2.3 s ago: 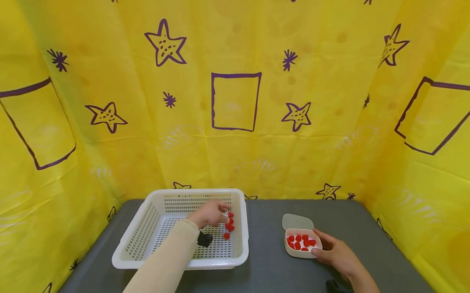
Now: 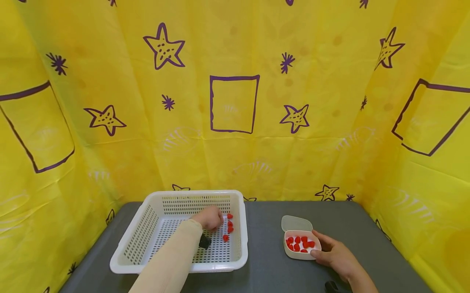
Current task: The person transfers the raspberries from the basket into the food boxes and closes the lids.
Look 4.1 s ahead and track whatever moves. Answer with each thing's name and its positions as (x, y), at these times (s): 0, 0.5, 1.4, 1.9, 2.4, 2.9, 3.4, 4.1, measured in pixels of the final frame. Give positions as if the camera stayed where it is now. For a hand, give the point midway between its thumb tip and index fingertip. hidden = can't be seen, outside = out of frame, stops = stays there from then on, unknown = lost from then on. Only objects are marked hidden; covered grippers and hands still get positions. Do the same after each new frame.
red raspberry: hidden hidden (270, 212) (291, 234) stops
left hand: (215, 228) (228, 217) (268, 208) (291, 227) (293, 231) (287, 199) (236, 216) (225, 242)

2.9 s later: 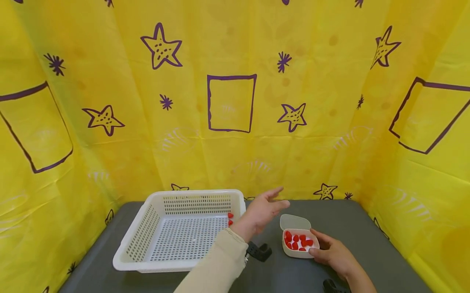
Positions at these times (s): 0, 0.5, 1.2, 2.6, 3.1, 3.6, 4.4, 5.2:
red raspberry: (225, 237) (225, 237) (226, 235) (231, 210) (276, 216) (299, 235) stops
left hand: (285, 198) (234, 215) (224, 241) (229, 213) (273, 210) (301, 233) (288, 197) (231, 221)

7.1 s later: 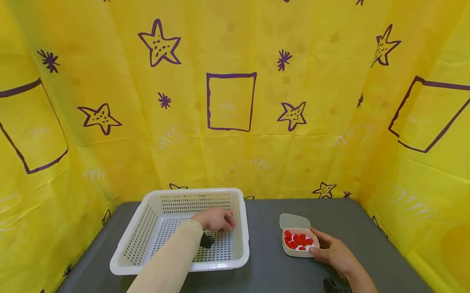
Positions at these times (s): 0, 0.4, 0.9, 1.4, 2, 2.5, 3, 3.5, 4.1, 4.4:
red raspberry: (231, 225) (236, 215) (254, 213) (274, 211) (291, 234) (294, 235) hidden hidden hidden hidden
left hand: (227, 232) (232, 219) (246, 205) (274, 209) (290, 230) (292, 229) (296, 204) (242, 193) (226, 227) (226, 228)

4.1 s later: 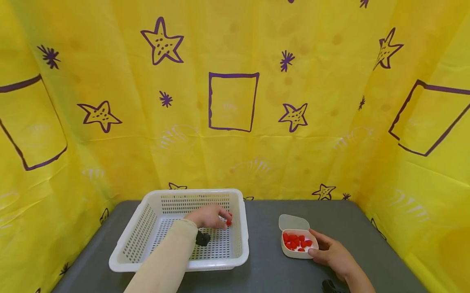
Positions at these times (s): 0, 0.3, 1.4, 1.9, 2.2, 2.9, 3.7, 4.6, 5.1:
red raspberry: (228, 222) (229, 222) hidden hidden hidden (256, 206) (294, 232) hidden hidden
left hand: (226, 227) (225, 228) (221, 234) (216, 231) (222, 219) (256, 207) (295, 232) (295, 204) (236, 198)

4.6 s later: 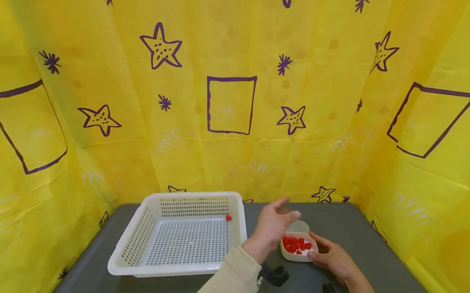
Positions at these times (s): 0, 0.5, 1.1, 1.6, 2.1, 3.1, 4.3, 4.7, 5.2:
red raspberry: (228, 218) (228, 218) (227, 213) hidden hidden hidden (287, 238) stops
left hand: (293, 207) (235, 200) (229, 216) (224, 221) (216, 227) (232, 212) (287, 238) (288, 240) (291, 236)

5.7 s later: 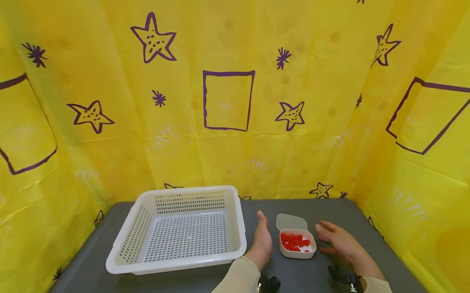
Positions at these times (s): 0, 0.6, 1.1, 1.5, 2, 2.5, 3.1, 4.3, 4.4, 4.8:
translucent box lid: (292, 222) (292, 222) (295, 218) (298, 214) (298, 220) (297, 229) (297, 239) (299, 241) stops
left hand: (261, 216) (268, 218) (273, 213) (280, 211) (283, 219) (288, 226) (288, 239) (289, 251) stops
right hand: (315, 226) (305, 220) (309, 219) (306, 218) (306, 222) (306, 232) (304, 240) (306, 251) stops

